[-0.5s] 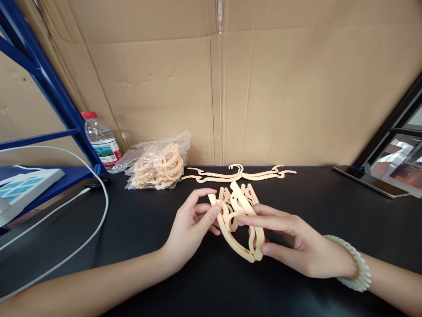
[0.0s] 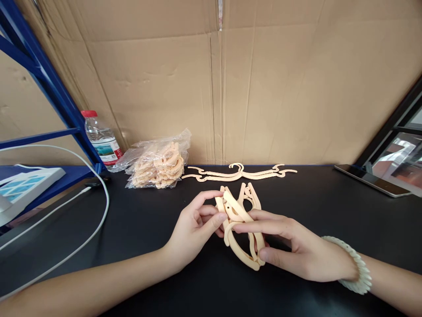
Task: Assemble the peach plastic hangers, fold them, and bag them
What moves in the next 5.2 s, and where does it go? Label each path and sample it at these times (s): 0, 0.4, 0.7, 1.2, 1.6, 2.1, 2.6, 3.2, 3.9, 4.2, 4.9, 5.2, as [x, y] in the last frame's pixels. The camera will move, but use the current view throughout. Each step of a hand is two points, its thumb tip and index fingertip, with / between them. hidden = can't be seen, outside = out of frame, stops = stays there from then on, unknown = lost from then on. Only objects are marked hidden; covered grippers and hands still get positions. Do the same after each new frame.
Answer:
peach folding plastic hanger: [243, 231] [243, 229] [244, 233] [241, 216] [240, 223] [243, 238] [244, 244] [210, 209] [206, 213] [206, 212] [214, 207] [214, 206]
peach folding plastic hanger: [225, 191] [225, 191] [225, 191] [225, 191] [225, 191] [225, 191] [225, 191] [225, 191] [225, 191] [225, 191] [235, 208] [236, 207]
left hand: [229, 211]/[224, 196] [229, 212]/[223, 195] [230, 217]/[227, 202] [224, 207]/[219, 209] [229, 216]/[226, 216] [233, 218]/[230, 221] [239, 220]/[233, 223] [214, 188]/[205, 197] [209, 202]/[206, 192] [206, 240]/[222, 208] [218, 233]/[227, 202] [212, 203]/[217, 185]
right hand: [259, 251]/[233, 230] [259, 250]/[234, 226] [262, 261]/[235, 236] [261, 238]/[240, 210] [257, 245]/[241, 233] [262, 275]/[238, 245] [261, 278]/[232, 236] [271, 193]/[265, 190] [269, 193]/[265, 192] [269, 200]/[258, 194] [266, 205]/[253, 196] [271, 192]/[262, 185]

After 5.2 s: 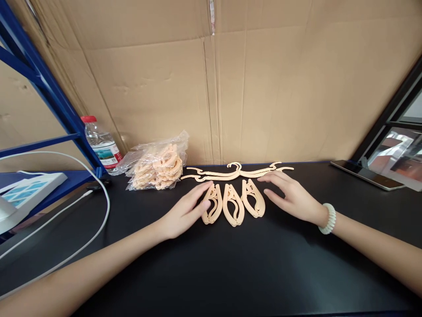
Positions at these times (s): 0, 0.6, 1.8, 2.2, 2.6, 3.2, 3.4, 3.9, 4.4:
peach folding plastic hanger: [237, 175] [237, 175] [237, 175] [237, 175] [237, 175] [240, 174] [241, 174] [241, 169] [248, 154]
left hand: [210, 202]/[215, 184] [205, 194]/[209, 192] [209, 197]/[212, 194] [204, 195]/[205, 191] [204, 195]/[205, 193] [207, 198]/[210, 195] [207, 198]/[211, 196] [207, 197]/[210, 194] [200, 189]/[195, 174]
right hand: [267, 190]/[258, 183] [274, 181]/[267, 175] [274, 187]/[267, 185] [274, 186]/[266, 177] [276, 182]/[269, 168] [273, 183]/[265, 176] [274, 181]/[265, 178] [273, 175]/[274, 178] [284, 167]/[283, 169]

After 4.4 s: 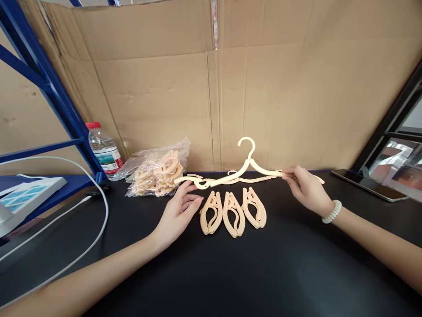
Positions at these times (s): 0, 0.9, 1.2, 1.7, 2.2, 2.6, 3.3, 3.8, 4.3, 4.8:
peach folding plastic hanger: [249, 162] [236, 181] [237, 187] [232, 181] [233, 179] [243, 211] [238, 243] [236, 249] [236, 240] [239, 245]
left hand: [200, 197]/[196, 181] [205, 203]/[208, 193] [205, 204]/[209, 195] [204, 199]/[205, 192] [205, 196]/[202, 206] [212, 203]/[204, 214] [232, 226]/[226, 234] [232, 225]/[228, 233] [229, 223]/[227, 234] [228, 224]/[230, 233]
right hand: [285, 176]/[284, 178] [289, 180]/[274, 182] [287, 182]/[272, 186] [272, 194]/[270, 190] [279, 182]/[277, 184] [283, 179]/[277, 190] [251, 245]/[234, 222] [250, 250]/[232, 230] [251, 241]/[236, 227] [251, 246]/[233, 233]

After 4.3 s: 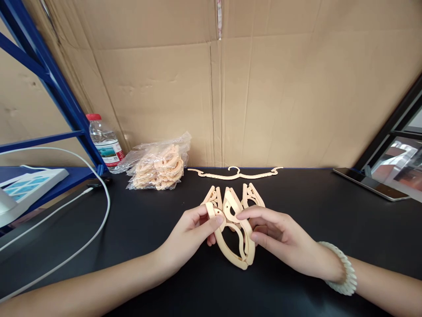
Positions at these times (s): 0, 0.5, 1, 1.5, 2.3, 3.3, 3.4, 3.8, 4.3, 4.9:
peach folding plastic hanger: [235, 233] [239, 238] [261, 208] [275, 198] [276, 204] stops
peach folding plastic hanger: [237, 176] [237, 176] [237, 176] [237, 176] [237, 176] [237, 176] [237, 176] [241, 175] [247, 168] [241, 167]
left hand: [228, 217]/[226, 228] [228, 218]/[229, 227] [223, 228]/[230, 203] [220, 227]/[231, 212] [203, 193]/[202, 187] [202, 196]/[203, 191] [202, 196]/[203, 190] [202, 196]/[204, 192] [201, 197]/[203, 193] [196, 187]/[186, 169]
right hand: [250, 235]/[235, 221] [249, 239]/[232, 226] [263, 201]/[250, 190] [274, 196]/[268, 193] [282, 181]/[275, 176] [273, 180]/[265, 171] [272, 180]/[265, 171] [271, 180]/[266, 178] [276, 175]/[278, 179] [285, 176]/[285, 179]

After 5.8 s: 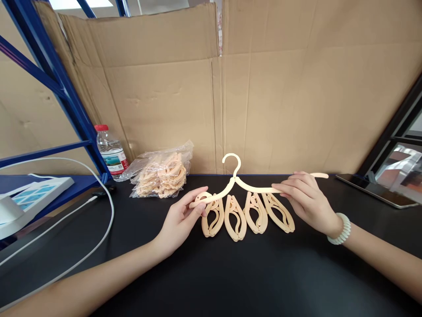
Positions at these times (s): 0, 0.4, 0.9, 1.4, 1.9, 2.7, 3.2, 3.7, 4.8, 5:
peach folding plastic hanger: [235, 179] [236, 189] [239, 202] [231, 199] [239, 219] [241, 234] [242, 235] [242, 235] [240, 244] [239, 245]
left hand: [206, 203]/[207, 189] [205, 201]/[207, 193] [205, 201]/[206, 197] [200, 194]/[197, 199] [204, 199]/[200, 199] [227, 226]/[224, 216] [228, 224]/[222, 229] [227, 226]/[220, 232] [230, 227]/[227, 235] [230, 227]/[229, 233]
right hand: [284, 192]/[272, 189] [285, 193]/[270, 190] [280, 194]/[268, 194] [282, 197]/[269, 194] [278, 197]/[273, 185] [260, 255]/[239, 231] [263, 270]/[239, 232] [263, 269]/[241, 233] [267, 289]/[240, 232] [267, 288]/[241, 233]

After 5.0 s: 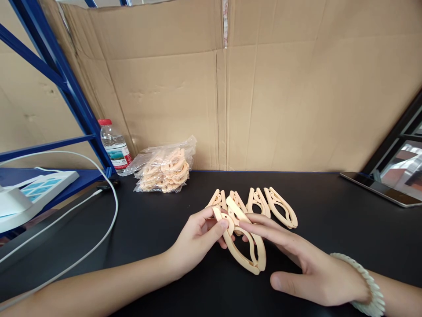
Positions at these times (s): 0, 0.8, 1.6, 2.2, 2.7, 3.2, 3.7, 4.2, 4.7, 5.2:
peach folding plastic hanger: [237, 200] [237, 200] [237, 200] [237, 200] [237, 200] [237, 200] [243, 210] [243, 210] [242, 199] [240, 196]
peach folding plastic hanger: [258, 203] [258, 203] [258, 203] [258, 203] [258, 203] [258, 203] [263, 206] [261, 206] [256, 193] [253, 188]
peach folding plastic hanger: [282, 208] [282, 208] [282, 208] [282, 208] [282, 208] [282, 208] [286, 199] [285, 205] [278, 193] [276, 189]
peach folding plastic hanger: [244, 239] [239, 245] [242, 244] [274, 204] [304, 201] [309, 209] [308, 202] [309, 206] [301, 194] [297, 191]
left hand: [235, 220]/[233, 227] [232, 219]/[230, 225] [232, 220]/[234, 217] [225, 226]/[225, 194] [225, 225]/[227, 201] [227, 240]/[242, 226] [233, 260]/[245, 232] [235, 267]/[244, 229] [235, 241]/[242, 213] [233, 236]/[244, 211]
right hand: [270, 280]/[245, 227] [272, 287]/[243, 230] [266, 280]/[237, 240] [282, 200]/[267, 201] [293, 197]/[310, 203] [298, 188]/[309, 197] [282, 239]/[266, 215] [279, 252]/[269, 212] [267, 222]/[264, 195] [259, 221]/[252, 200]

